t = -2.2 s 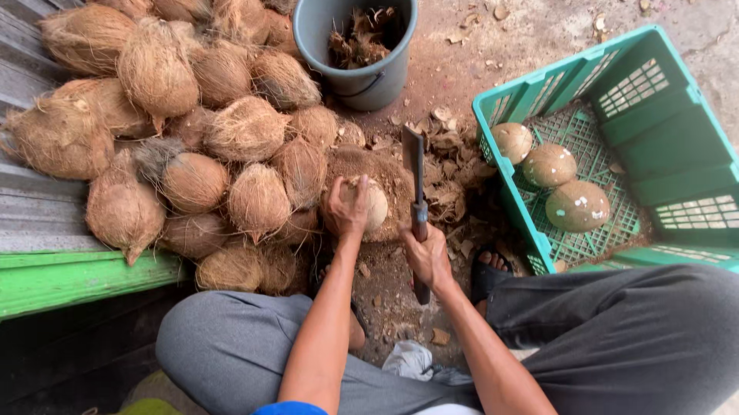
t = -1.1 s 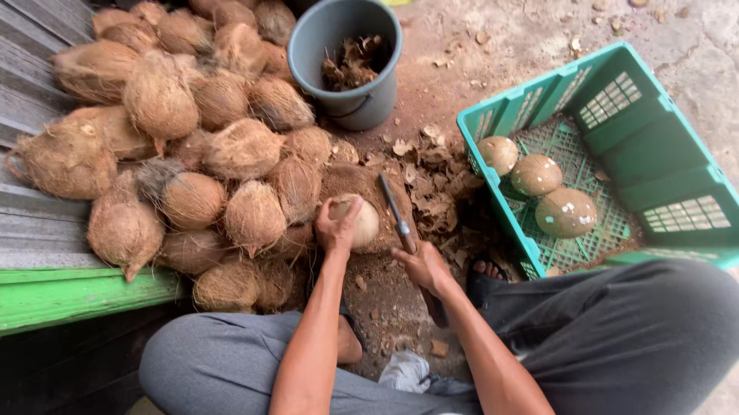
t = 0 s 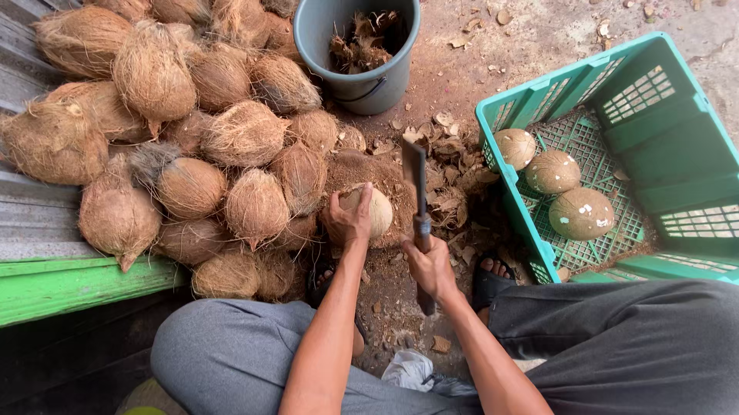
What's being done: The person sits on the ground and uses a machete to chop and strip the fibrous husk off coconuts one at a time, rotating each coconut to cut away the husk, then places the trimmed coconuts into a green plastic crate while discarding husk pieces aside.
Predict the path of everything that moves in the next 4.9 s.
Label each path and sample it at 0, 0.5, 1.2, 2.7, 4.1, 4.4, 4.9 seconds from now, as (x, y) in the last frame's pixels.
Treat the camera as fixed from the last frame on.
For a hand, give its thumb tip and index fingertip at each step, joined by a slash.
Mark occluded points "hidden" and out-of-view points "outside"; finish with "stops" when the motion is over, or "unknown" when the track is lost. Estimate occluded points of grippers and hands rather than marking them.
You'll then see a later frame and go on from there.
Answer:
machete with wooden handle: (421, 225) (403, 236) (405, 232) (395, 245) (407, 233) (420, 234) (417, 232)
pale round dehusked coconut: (366, 212) (356, 216) (354, 214) (339, 219) (362, 208) stops
left hand: (369, 187)/(342, 192) (348, 199)/(324, 201) (352, 192)/(336, 200) (330, 203)/(320, 206) (352, 182)/(357, 199) (353, 179)/(357, 195) (346, 177)/(354, 194)
right hand: (404, 245)/(407, 253) (404, 254)/(413, 262) (393, 247)/(405, 250) (387, 262)/(405, 271) (398, 245)/(409, 262) (407, 247)/(412, 258) (405, 244)/(407, 252)

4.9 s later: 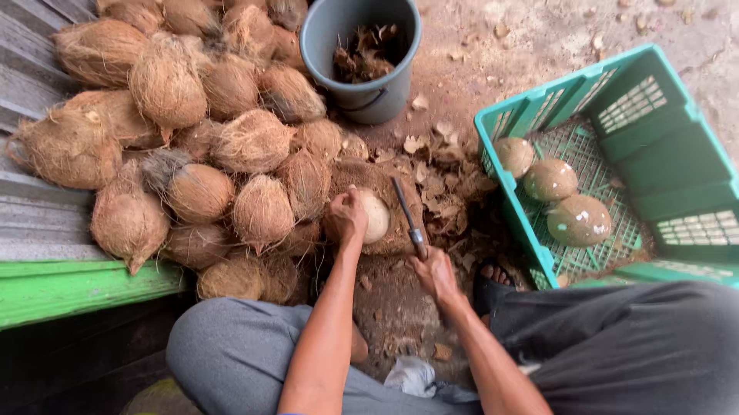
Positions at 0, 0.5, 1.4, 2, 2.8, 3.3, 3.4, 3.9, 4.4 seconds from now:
machete with wooden handle: (418, 240) (404, 241) (402, 245) (413, 243) (410, 241) (422, 228) (415, 232) (402, 238) (399, 238)
left hand: (349, 186)/(356, 203) (354, 190)/(358, 208) (351, 201)/(341, 209) (357, 201)/(342, 206) (361, 200)/(322, 200) (356, 196)/(343, 202) (357, 192)/(351, 204) (355, 198)/(353, 209) (355, 197)/(355, 210)
right hand: (406, 252)/(408, 260) (396, 252)/(408, 266) (392, 257)/(406, 272) (404, 258)/(410, 269) (399, 258)/(408, 268) (411, 241)/(418, 255) (404, 247)/(408, 256) (401, 252)/(408, 263) (400, 251)/(403, 260)

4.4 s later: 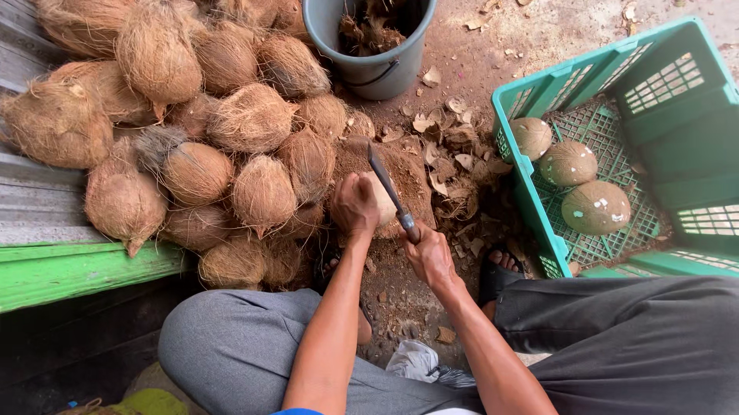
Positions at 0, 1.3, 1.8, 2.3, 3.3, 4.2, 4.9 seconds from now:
machete with wooden handle: (405, 220) (416, 222) (421, 223) (408, 226) (417, 217) (426, 207) (425, 211)
pale round dehusked coconut: (369, 199) (368, 195) (366, 205) (362, 198) (367, 208) (370, 186) (347, 211)
left hand: (360, 176)/(359, 190) (362, 173)/(356, 171) (374, 189)/(357, 179) (350, 173)/(351, 187) (385, 210)/(350, 183) (390, 196)/(354, 160) (338, 182)/(333, 181)
right hand: (405, 233)/(409, 242) (407, 228)/(409, 240) (407, 232)/(419, 247) (399, 238)/(412, 250) (404, 231)/(414, 241) (415, 215)/(420, 229) (413, 220)/(421, 236)

